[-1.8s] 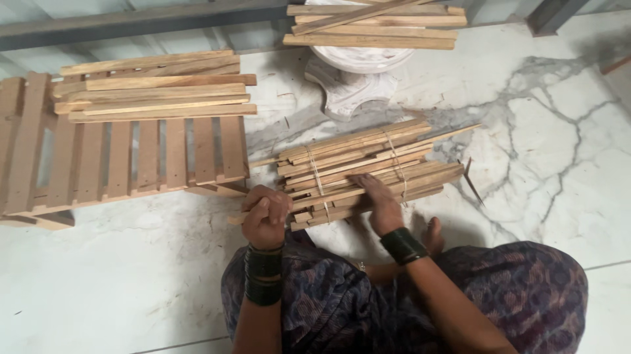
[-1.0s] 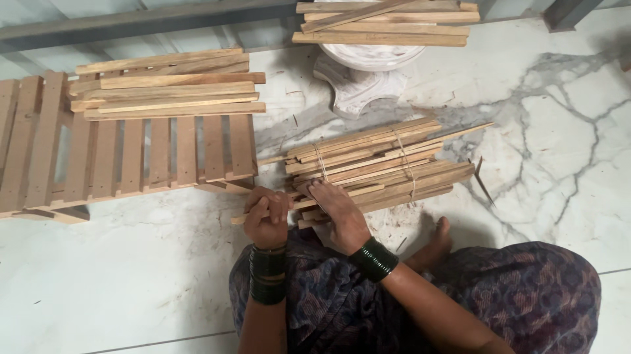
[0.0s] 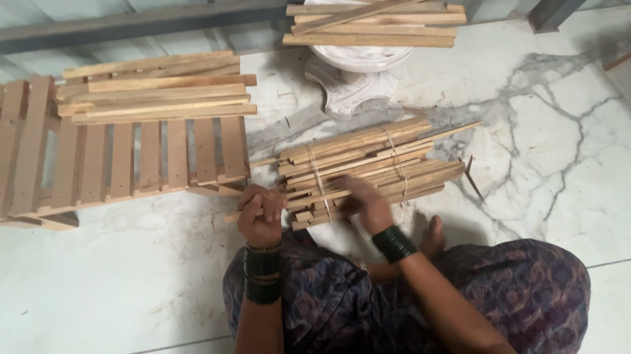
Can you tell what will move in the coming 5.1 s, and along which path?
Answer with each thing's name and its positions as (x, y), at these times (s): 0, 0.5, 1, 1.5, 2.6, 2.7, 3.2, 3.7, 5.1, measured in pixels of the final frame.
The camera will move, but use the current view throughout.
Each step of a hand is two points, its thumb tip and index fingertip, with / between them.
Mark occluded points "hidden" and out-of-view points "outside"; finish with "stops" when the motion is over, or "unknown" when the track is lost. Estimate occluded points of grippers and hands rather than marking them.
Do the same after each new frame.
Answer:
dark brown sandpaper: (335, 184) (344, 180) (351, 180) (330, 186) (292, 184) (289, 186) (294, 185) (317, 184) (303, 187)
left hand: (255, 199)/(268, 201) (258, 200)/(270, 201) (262, 202)/(273, 200) (255, 204)/(267, 204) (257, 199)/(264, 213) (256, 202)/(264, 216) (250, 197)/(256, 213) (252, 197)/(257, 213) (241, 197)/(249, 215)
right hand: (350, 195)/(338, 182) (351, 198)/(339, 178) (357, 195)/(345, 174) (339, 203)/(325, 185) (309, 218)/(301, 190) (308, 217)/(295, 192) (311, 209)/(304, 191) (348, 203)/(318, 186) (320, 205)/(311, 187)

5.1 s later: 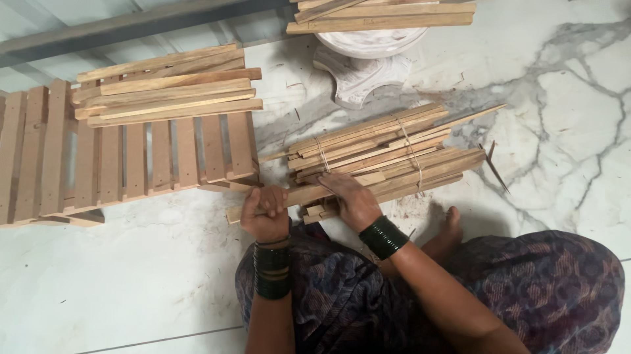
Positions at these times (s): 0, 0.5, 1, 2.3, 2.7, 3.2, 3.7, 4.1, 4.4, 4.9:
wooden slat: (306, 196) (304, 196) (306, 194) (309, 193) (341, 161) (360, 157) (357, 184) (353, 203) stops
dark brown sandpaper: (315, 180) (314, 180) (317, 179) (342, 175) (345, 188) (350, 206) (431, 161) (359, 191) (401, 164) (395, 159)
left hand: (253, 192)/(261, 210) (254, 191)/(262, 209) (258, 190)/(265, 207) (274, 193)/(284, 194) (346, 199)/(343, 179) (336, 185)/(329, 167) (354, 198)/(345, 183) (355, 211)/(341, 202) (359, 209)/(347, 205) (353, 207)/(343, 216)
right hand: (333, 198)/(323, 180) (342, 199)/(321, 181) (345, 197)/(327, 181) (354, 187)/(348, 168) (340, 204)/(339, 188) (352, 217)/(342, 199) (441, 171)/(441, 154) (378, 208)/(361, 192) (409, 185)/(391, 163) (399, 178)/(389, 157)

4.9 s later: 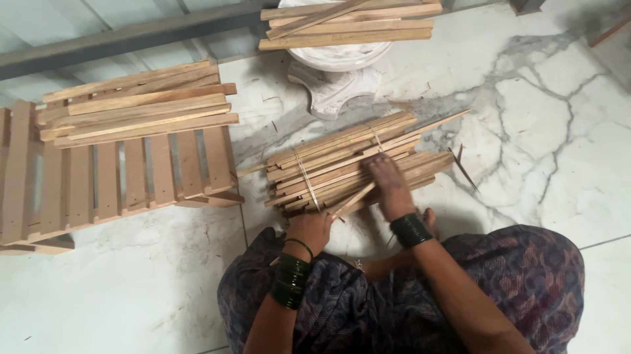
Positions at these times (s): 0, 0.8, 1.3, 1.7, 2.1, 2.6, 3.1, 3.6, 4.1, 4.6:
wooden slat: (339, 212) (337, 214) (342, 154) (348, 150) (380, 150) (391, 119) (406, 123) (397, 110) (350, 121) (300, 172)
dark brown sandpaper: (373, 164) (375, 165) (361, 163) (355, 178) stops
left hand: (336, 214)/(326, 224) (335, 215)/(327, 225) (322, 195)/(336, 190) (324, 191)/(347, 198) (346, 201)/(353, 204) (333, 194)/(341, 185) (340, 198)/(350, 194) (347, 201)/(353, 203) (344, 203)/(328, 181) (358, 206)/(334, 173)
right hand: (378, 183)/(367, 163) (384, 184)/(369, 163) (384, 177)/(368, 160) (373, 137)/(363, 122) (441, 64)/(417, 71) (391, 117)/(376, 109) (438, 81)/(424, 76) (367, 162)/(354, 151) (381, 161)/(379, 160) (353, 181)/(344, 163)

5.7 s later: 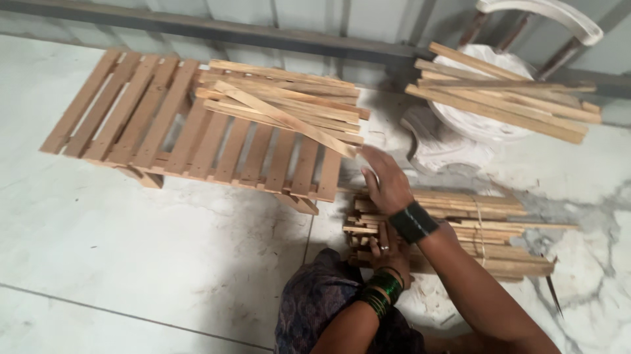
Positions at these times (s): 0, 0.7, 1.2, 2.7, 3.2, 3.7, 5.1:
dark brown sandpaper: (446, 233) (431, 246) (472, 236) outside outside (522, 282) (385, 248)
wooden slat: hidden hidden hidden outside (600, 219) (457, 240) (382, 239)
left hand: (408, 274)/(405, 227) (385, 280)/(380, 227) (364, 278)/(366, 225) (350, 284)/(350, 227) (355, 282)/(356, 227) (386, 256)/(375, 206) (303, 203)/(320, 210)
right hand: (366, 169)/(360, 146) (431, 251)/(441, 229) (454, 238)/(453, 221) outside outside (509, 266)/(514, 251) (369, 256)/(368, 235)

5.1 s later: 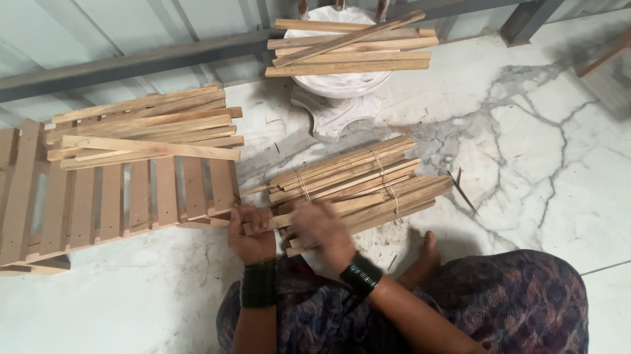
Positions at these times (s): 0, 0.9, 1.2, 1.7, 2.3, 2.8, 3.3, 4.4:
dark brown sandpaper: (304, 224) (367, 197) (291, 225) (310, 213) (322, 210) (367, 201) (306, 218) (293, 220)
wooden slat: (317, 213) (330, 206) (324, 213) (325, 210) (325, 208) (339, 202) (339, 205) (327, 207)
left hand: (231, 214)/(249, 213) (253, 199)/(270, 212) (238, 210)/(256, 218) (230, 207)/(253, 206) (247, 204)/(262, 182) (261, 201)/(271, 178) (260, 201)/(266, 179) (254, 204)/(258, 182)
right hand: (312, 233)/(302, 216) (372, 207)/(361, 181) (299, 242)/(283, 215) (320, 225)/(306, 207) (324, 216)/(317, 206) (369, 205)/(364, 181) (314, 226)/(308, 207) (299, 232)/(291, 212)

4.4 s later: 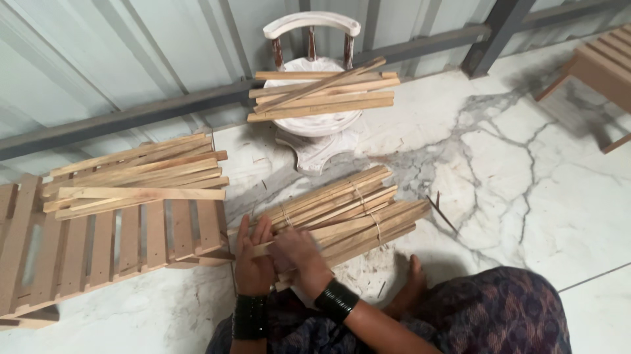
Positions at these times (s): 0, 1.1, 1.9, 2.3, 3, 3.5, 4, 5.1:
dark brown sandpaper: (282, 253) (350, 219) (335, 225) (333, 236) (332, 234) (337, 240) (278, 254) (273, 248)
wooden slat: (315, 237) (317, 232) (305, 235) (272, 246) (273, 250) (275, 250) (275, 249) (280, 243)
left hand: (243, 239)/(247, 217) (255, 232)/(259, 215) (233, 236)/(232, 233) (184, 258)/(202, 250) (192, 261)/(207, 261) (192, 262)/(207, 262) (195, 261)/(211, 242) (201, 254)/(209, 227)
right hand: (289, 264)/(280, 244) (354, 224)/(344, 205) (339, 230)/(333, 205) (337, 238)/(327, 215) (333, 237)/(326, 217) (337, 247)/(331, 222) (272, 267)/(270, 241) (280, 263)/(271, 240)

